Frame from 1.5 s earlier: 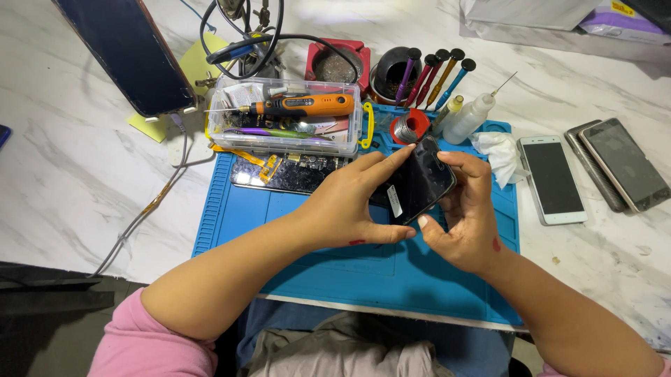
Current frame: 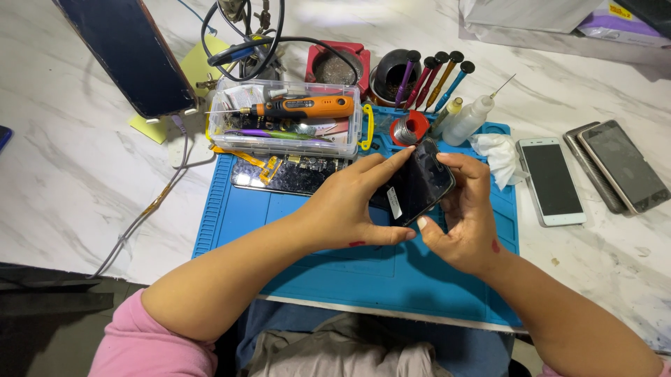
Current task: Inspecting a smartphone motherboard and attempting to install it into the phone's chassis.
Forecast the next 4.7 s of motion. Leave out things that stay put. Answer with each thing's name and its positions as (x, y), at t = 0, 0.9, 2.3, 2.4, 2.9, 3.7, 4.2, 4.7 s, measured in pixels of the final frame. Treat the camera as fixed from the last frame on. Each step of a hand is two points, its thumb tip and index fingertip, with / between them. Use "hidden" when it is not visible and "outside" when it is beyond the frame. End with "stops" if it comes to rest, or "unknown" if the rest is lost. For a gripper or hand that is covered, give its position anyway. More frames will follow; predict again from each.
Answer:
black smartphone with exposed motherboard and battery: (415, 184) (415, 184) (413, 186) (412, 186) (408, 186) (408, 185) (408, 186) (377, 151)
left hand: (408, 235)/(409, 146) (408, 236)/(409, 148) (406, 236)/(409, 148) (406, 235)/(408, 148) (404, 235)/(407, 148) (402, 232)/(405, 149) (404, 232)/(406, 149) (359, 138)/(396, 141)
right hand: (421, 216)/(443, 155) (421, 216)/(445, 155) (420, 217)/(443, 157) (419, 217)/(443, 158) (417, 214)/(442, 157) (415, 214)/(437, 156) (418, 214)/(440, 153) (389, 232)/(403, 181)

